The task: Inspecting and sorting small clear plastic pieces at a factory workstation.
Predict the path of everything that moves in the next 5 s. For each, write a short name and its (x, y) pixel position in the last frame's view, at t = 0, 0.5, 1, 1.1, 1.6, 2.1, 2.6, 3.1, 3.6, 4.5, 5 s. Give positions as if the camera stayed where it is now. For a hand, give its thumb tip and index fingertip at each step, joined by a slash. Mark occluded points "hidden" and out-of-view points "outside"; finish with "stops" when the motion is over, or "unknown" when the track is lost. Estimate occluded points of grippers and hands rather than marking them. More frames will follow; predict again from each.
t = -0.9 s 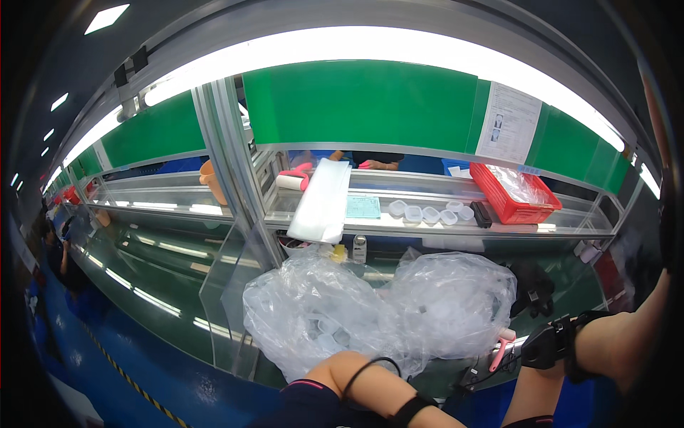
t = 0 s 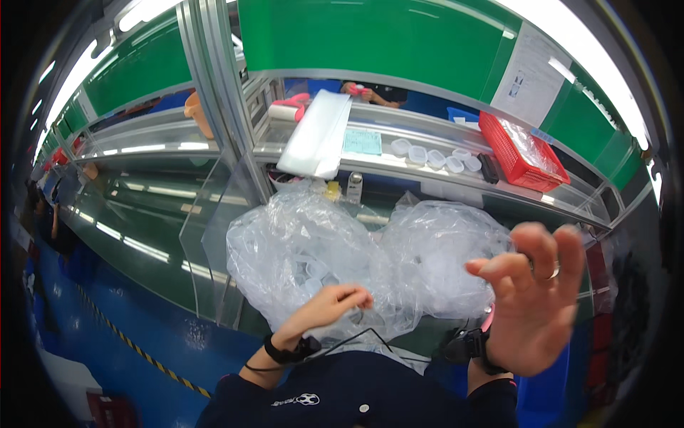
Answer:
clear plastic bag of small clear containers: (310, 267) (308, 269) (306, 261) (310, 262) (310, 269) (315, 264) (296, 267) (289, 270) (310, 269) (325, 270) (326, 252)
left hand: (361, 295)/(368, 298) (272, 254)/(268, 243) (297, 250)/(287, 231) (305, 276)/(308, 256) (255, 246)/(236, 223) (287, 277)/(283, 247) (256, 260)/(247, 238) (332, 265)/(341, 240) (310, 252)/(317, 236) (338, 268)/(351, 247) (334, 251)/(337, 237)
right hand: (573, 318)/(554, 213) (357, 314)/(351, 303) (346, 304)/(346, 285) (347, 302)/(346, 284) (332, 300)/(326, 290) (292, 285)/(284, 264) (306, 302)/(309, 271) (342, 286)/(348, 285) (360, 264)/(368, 244) (366, 271)/(374, 247) (359, 287)/(356, 272)

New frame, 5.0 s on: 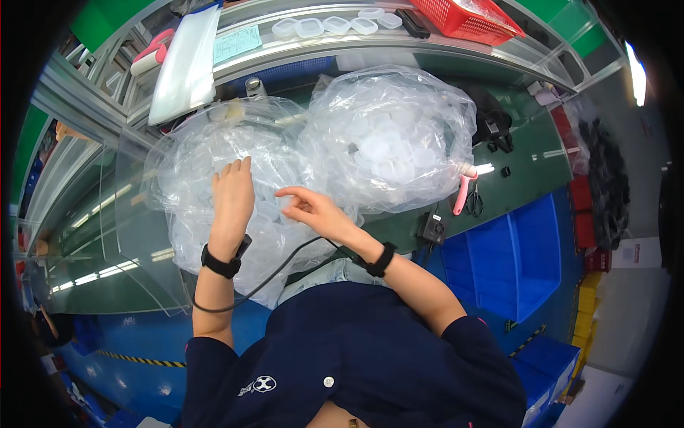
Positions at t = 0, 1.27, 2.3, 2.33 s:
clear plastic bag of whitish lids: (390, 139) (391, 99) (381, 121) (381, 121)
left hand: (248, 180)/(246, 162) (304, 66)/(301, 69) (361, 174)/(367, 170) (361, 175)/(367, 171)
right hand: (287, 213)/(278, 195) (479, 76)/(478, 75) (498, 114)/(507, 113) (488, 110)/(493, 107)

